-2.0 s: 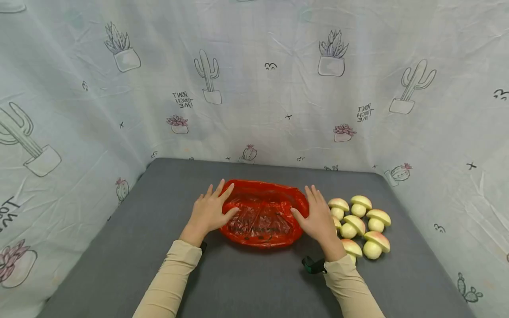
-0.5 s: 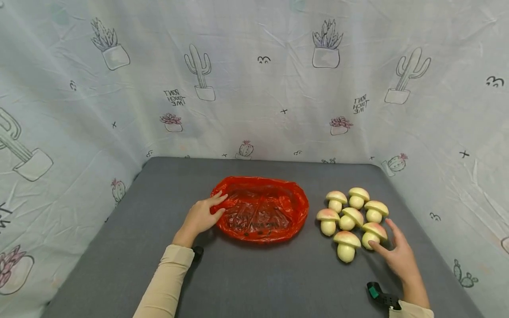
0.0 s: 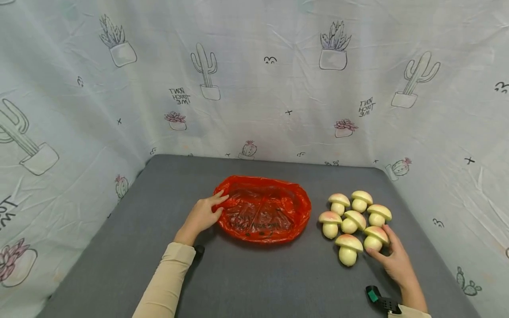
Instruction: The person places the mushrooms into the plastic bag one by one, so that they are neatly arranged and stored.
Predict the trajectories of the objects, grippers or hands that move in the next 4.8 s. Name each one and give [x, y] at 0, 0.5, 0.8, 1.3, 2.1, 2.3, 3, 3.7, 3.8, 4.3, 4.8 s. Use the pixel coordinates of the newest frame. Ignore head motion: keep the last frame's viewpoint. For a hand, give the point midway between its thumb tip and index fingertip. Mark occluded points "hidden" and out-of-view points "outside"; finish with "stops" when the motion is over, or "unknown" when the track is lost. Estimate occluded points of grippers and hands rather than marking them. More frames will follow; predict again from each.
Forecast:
yellow mushroom with pink-tinted cap: [375, 238] [376, 239] [376, 239] [382, 235] [361, 220] [351, 214] [321, 203] [282, 199] [277, 198] [258, 194] [245, 196]
right hand: [376, 237] [376, 237] [377, 237] [384, 234] [362, 221] [354, 215] [322, 204] [282, 200] [276, 198] [254, 194] [240, 195]

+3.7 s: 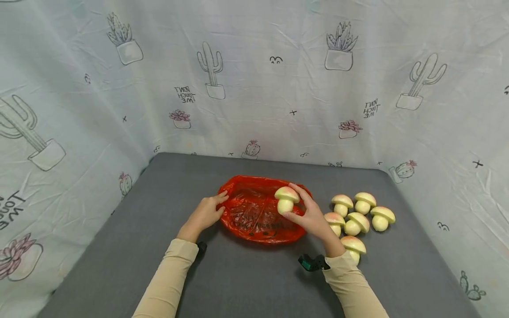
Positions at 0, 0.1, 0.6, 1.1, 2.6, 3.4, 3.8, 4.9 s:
yellow mushroom with pink-tinted cap: [286, 199] [281, 197] [261, 194] [249, 195] [238, 201] stops
right hand: [285, 199] [280, 198] [258, 193] [244, 195] [233, 199] [237, 199] [238, 196] [261, 193]

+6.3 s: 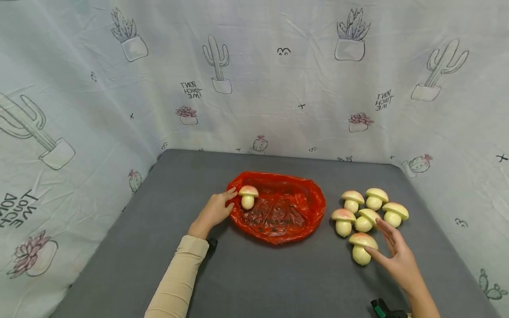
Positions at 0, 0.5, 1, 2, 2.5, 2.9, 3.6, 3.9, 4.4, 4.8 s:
yellow mushroom with pink-tinted cap: [363, 247] [363, 247] [363, 247] [364, 251] [364, 250] [366, 250] [368, 245] [361, 236] [341, 219] [325, 204]
right hand: [372, 235] [375, 249] [371, 251] [365, 250] [363, 249] [365, 249] [368, 242] [361, 235] [343, 217] [326, 203]

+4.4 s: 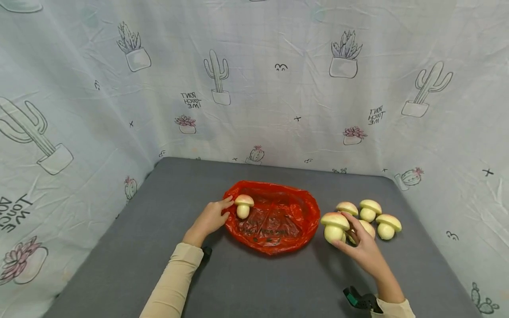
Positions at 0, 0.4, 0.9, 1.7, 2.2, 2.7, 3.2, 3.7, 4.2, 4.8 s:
yellow mushroom with pink-tinted cap: [334, 227] [318, 212] [300, 202] [283, 196] [269, 199] [265, 201] stops
right hand: [337, 226] [320, 212] [302, 203] [283, 196] [268, 198] [263, 200] [262, 202] [262, 203] [262, 203] [268, 200]

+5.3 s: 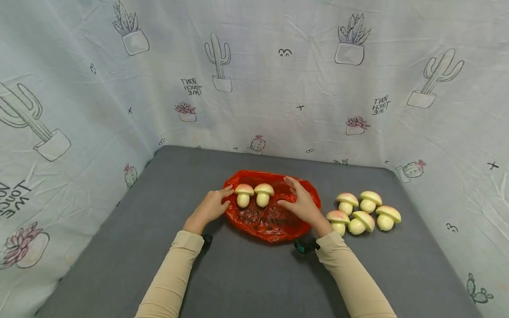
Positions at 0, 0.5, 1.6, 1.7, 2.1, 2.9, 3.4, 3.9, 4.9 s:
yellow mushroom with pink-tinted cap: [360, 223] [360, 223] [360, 223] [360, 223] [360, 223] [361, 223] [361, 223] [365, 221] [331, 199]
right hand: [279, 190] [299, 189] [362, 212] [365, 215] [366, 221] [362, 223] [363, 223] [368, 220] [332, 200]

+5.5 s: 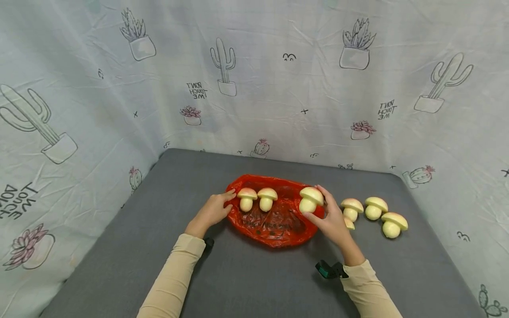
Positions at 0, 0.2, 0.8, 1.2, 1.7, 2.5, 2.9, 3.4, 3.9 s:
yellow mushroom with pink-tinted cap: [309, 201] [303, 198] [295, 192] [289, 193] [287, 198] stops
right hand: [309, 200] [303, 198] [294, 191] [287, 192] [283, 197] [282, 199] [282, 199] [284, 199] [295, 200]

